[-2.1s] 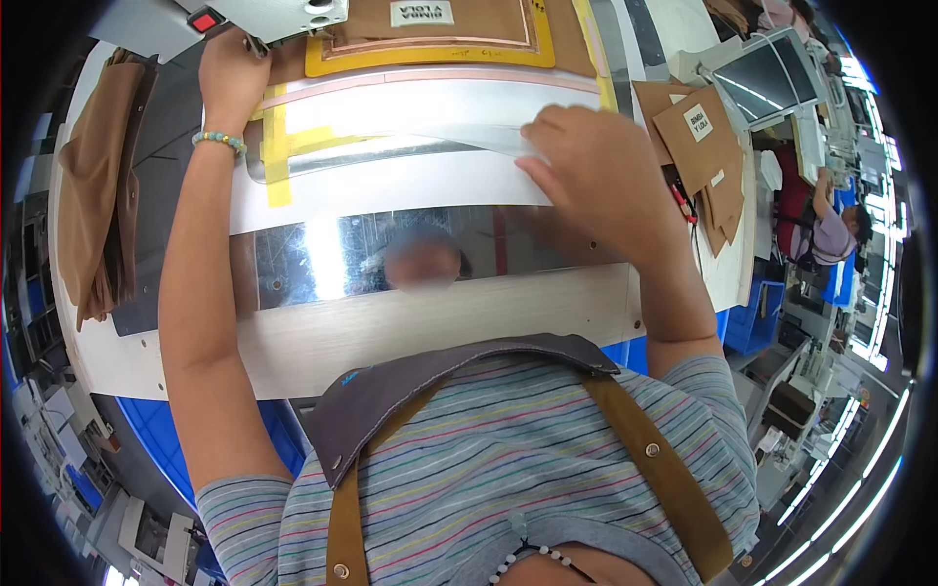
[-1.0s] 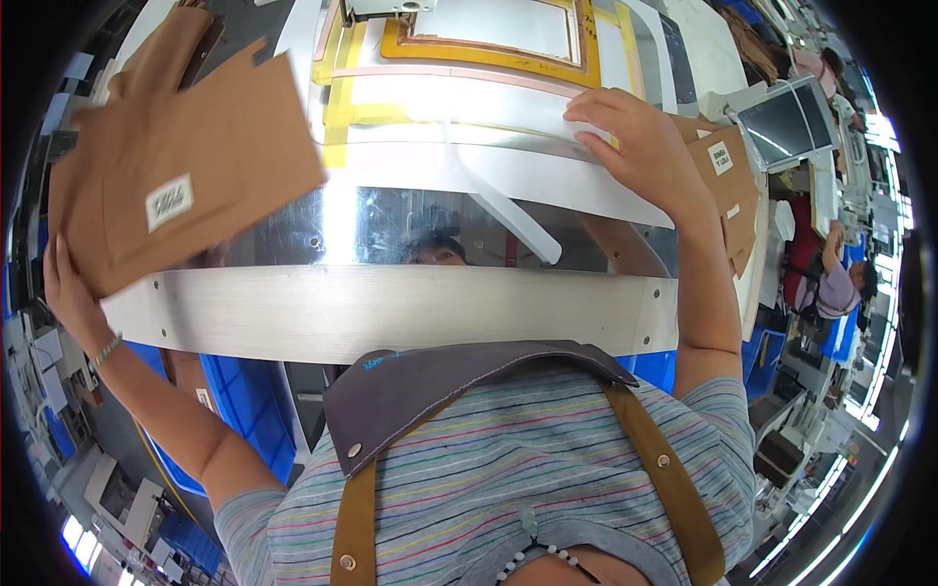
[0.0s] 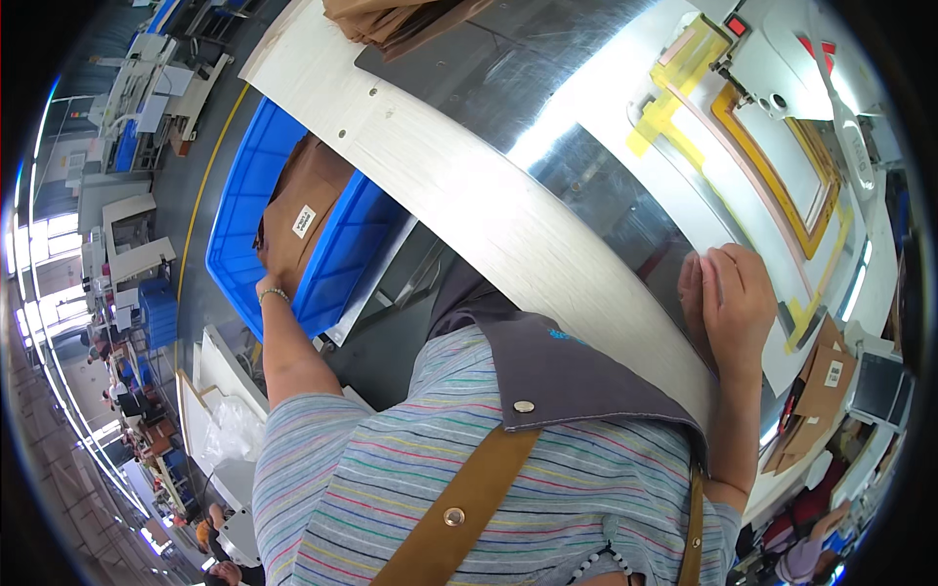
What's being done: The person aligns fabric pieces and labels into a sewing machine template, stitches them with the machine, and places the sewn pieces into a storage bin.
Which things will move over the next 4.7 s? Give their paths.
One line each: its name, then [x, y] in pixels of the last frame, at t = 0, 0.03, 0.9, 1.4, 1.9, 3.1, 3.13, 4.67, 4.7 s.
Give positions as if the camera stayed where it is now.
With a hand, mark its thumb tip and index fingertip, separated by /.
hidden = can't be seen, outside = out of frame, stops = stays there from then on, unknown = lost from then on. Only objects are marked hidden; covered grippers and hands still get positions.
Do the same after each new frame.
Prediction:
brown fabric panel with labeled pocket: [305, 209] [305, 209] [309, 170] stops
thin white backing sheet: [660, 212] [660, 213] [758, 243] [762, 207] [755, 134] [782, 164] [781, 163] [790, 162] [790, 162]
large brown fabric panel: [384, 18] [384, 18] [384, 18] [384, 18] [384, 18] [384, 18] [384, 18] outside outside
left hand: [261, 265]/[262, 276] [260, 263]/[258, 278] [700, 156]/[706, 167] [728, 176]/[733, 165] [677, 133]/[688, 97] [670, 127]/[684, 96] [669, 127]/[683, 95] outside outside
right hand: [710, 264]/[717, 254] [709, 264]/[716, 256] [769, 250]/[751, 250] [767, 216]/[754, 209] [745, 143]/[743, 136] [792, 219]/[789, 217] [792, 219]/[789, 217] [818, 221]/[813, 197] [816, 219]/[812, 197]

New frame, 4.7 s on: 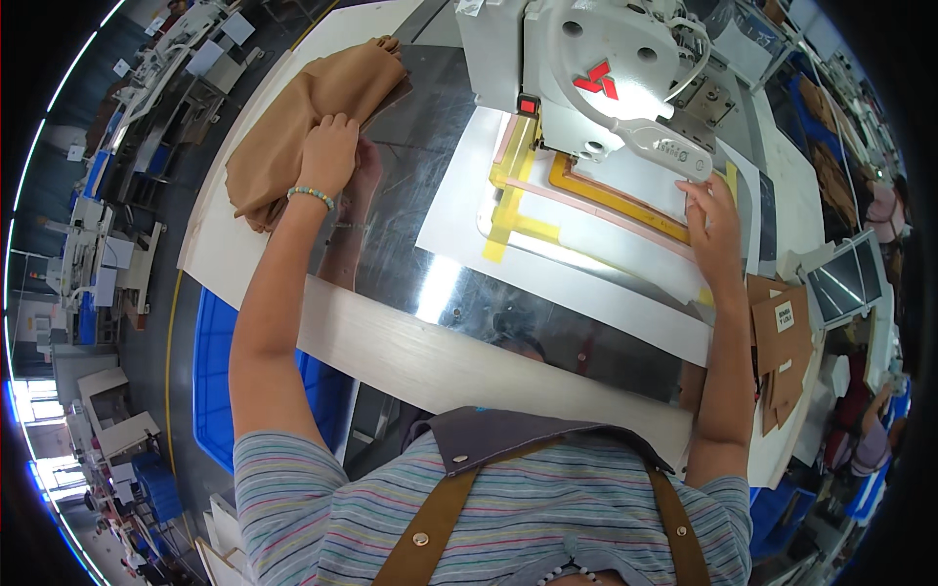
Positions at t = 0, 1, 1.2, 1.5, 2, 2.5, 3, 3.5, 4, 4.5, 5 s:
large brown fabric panel: [305, 120] [413, 140] [420, 141] [437, 154] [438, 156] [436, 155] [446, 161] [434, 164] [434, 164] [475, 163] [633, 172]
left hand: [350, 142]/[348, 132] [386, 169]/[387, 144] [313, 148]/[305, 124] [329, 173]/[321, 142] [365, 192]/[372, 172] [393, 200]/[411, 172] [352, 229]/[357, 216] [306, 239]/[310, 223] [293, 232]/[299, 215] [339, 206]/[346, 190] [497, 169]/[519, 158]
right hand: [696, 203]/[683, 187] [480, 204]/[473, 190] [512, 205]/[509, 199] [536, 196]/[529, 191] [519, 205]/[512, 192] [518, 185]/[514, 178] [524, 223]/[519, 217] [516, 219]/[514, 216] [530, 217]/[533, 216] [599, 228]/[601, 226] [724, 271]/[723, 264]

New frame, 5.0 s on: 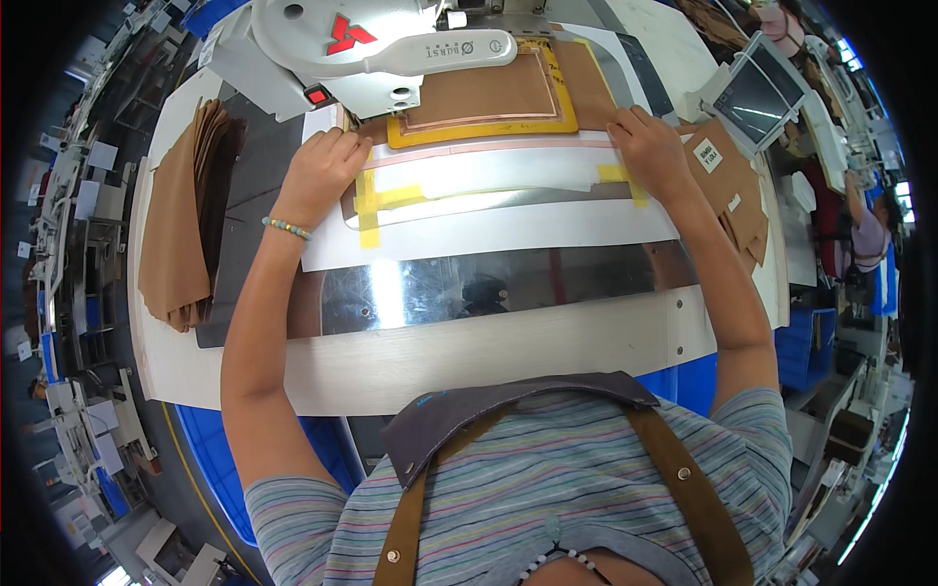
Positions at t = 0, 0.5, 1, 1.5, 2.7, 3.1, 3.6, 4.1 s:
large brown fabric panel: [481, 95] [478, 94] [487, 106] [576, 92] stops
small brown pocket piece with white label: [712, 164] [712, 164] [712, 164] [712, 164] [711, 167] [726, 192] [716, 174] [486, 100]
left hand: [350, 163]/[364, 142] [358, 188]/[359, 154] [346, 195]/[351, 151] [342, 197]/[347, 158] [339, 191]/[344, 152] [342, 190]/[345, 151] [326, 191]/[322, 152] [348, 152]/[355, 128]
right hand: [621, 142]/[617, 136] [600, 167]/[603, 133] [610, 163]/[612, 124] [591, 179]/[594, 138] [655, 138]/[662, 137] [702, 198]/[711, 200] [713, 172]/[725, 174] [488, 86]/[474, 85]

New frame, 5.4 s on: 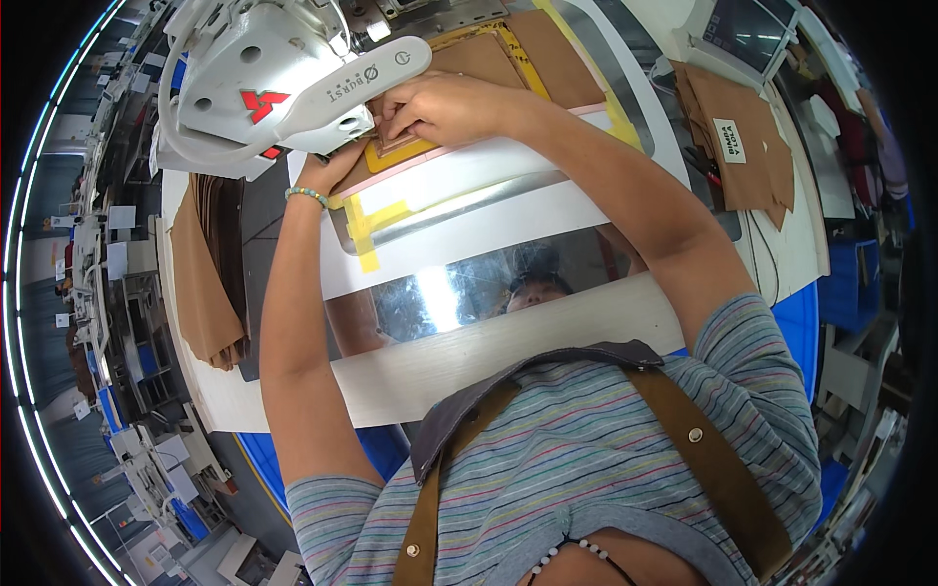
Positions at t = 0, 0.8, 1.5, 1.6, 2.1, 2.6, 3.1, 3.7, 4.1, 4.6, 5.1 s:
large brown fabric panel: [545, 59] [545, 59] [545, 59] [545, 59] [545, 59] [545, 59] [545, 59] [545, 59] [574, 92] [595, 146] [345, 172]
small brown pocket piece with white label: [457, 81] [457, 79] [460, 77] [460, 76] [459, 78] [453, 69] [458, 71] [439, 138] [458, 160] [469, 151] [467, 150]
left hand: [376, 124]/[370, 108] [338, 136]/[331, 121] [345, 130]/[343, 117] [327, 139]/[323, 128] [361, 126]/[363, 110] [354, 135]/[352, 117] [338, 135]/[338, 121] [332, 141]/[331, 126] [321, 178]/[325, 169] [390, 197]/[397, 175] [421, 192]/[425, 155]
right hand: [413, 128]/[392, 138] [414, 124]/[384, 143] [410, 126]/[388, 141] [410, 127]/[389, 142] [408, 126]/[388, 141] [405, 122]/[387, 135] [405, 126]/[388, 136] [412, 123]/[388, 131] [420, 147]/[403, 156] [549, 86]/[524, 77] [548, 127]/[526, 117]

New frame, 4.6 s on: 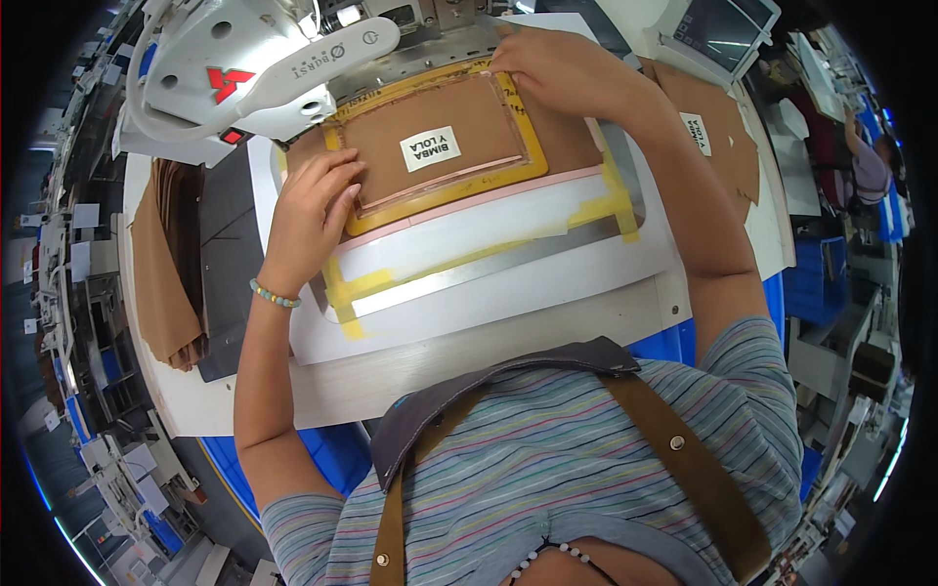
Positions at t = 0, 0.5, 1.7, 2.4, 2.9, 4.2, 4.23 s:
large brown fabric panel: [560, 135] [305, 159] [270, 203] [232, 229] [214, 243] [215, 235] [215, 235]
small brown pocket piece with white label: [431, 141] [430, 140] [398, 148] [330, 175] [300, 192] [295, 182] [295, 182]
left hand: [349, 187]/[358, 164] [381, 183]/[386, 145] [394, 178]/[388, 145] [378, 173]/[375, 143] [349, 175]/[352, 144] [348, 225]/[360, 191] [348, 223]/[360, 190]
right hand: [515, 78]/[490, 69] [512, 119]/[490, 108] [470, 124]/[445, 113] [412, 139]/[398, 132] [401, 152]/[372, 143] [403, 197]/[373, 190] [403, 196]/[373, 190]

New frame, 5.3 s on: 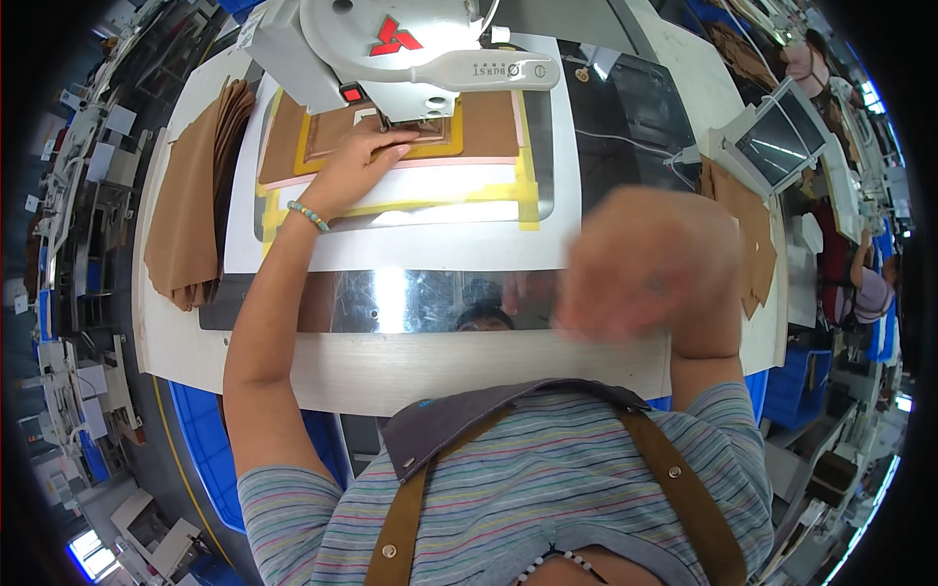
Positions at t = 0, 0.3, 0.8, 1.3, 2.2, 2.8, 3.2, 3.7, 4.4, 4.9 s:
large brown fabric panel: [286, 141] [489, 125] [489, 125] [489, 125] [511, 111] [333, 118] [194, 324] [242, 430] stops
small brown pocket piece with white label: [374, 126] [376, 128] [376, 128] [376, 128] [376, 128] [351, 109] [192, 346] [268, 445] hidden hidden
thin white backing sheet: [410, 185] [410, 185] [410, 185] [410, 185] [410, 185] [410, 185] [410, 185] [410, 185] [478, 186] [474, 189]
left hand: [402, 155]/[409, 137] [346, 238]/[344, 239] outside outside [392, 107]/[378, 87] [265, 107]/[264, 104] [138, 412]/[130, 400] [284, 493]/[272, 502] [453, 207]/[461, 171] [442, 194]/[450, 172]
right hand: [632, 330]/[603, 346] outside outside [559, 263]/[553, 250] [502, 187]/[507, 182] [508, 179]/[518, 180] [510, 175]/[510, 165] [512, 172]/[511, 164] [498, 198]/[506, 183] [501, 192]/[503, 186]

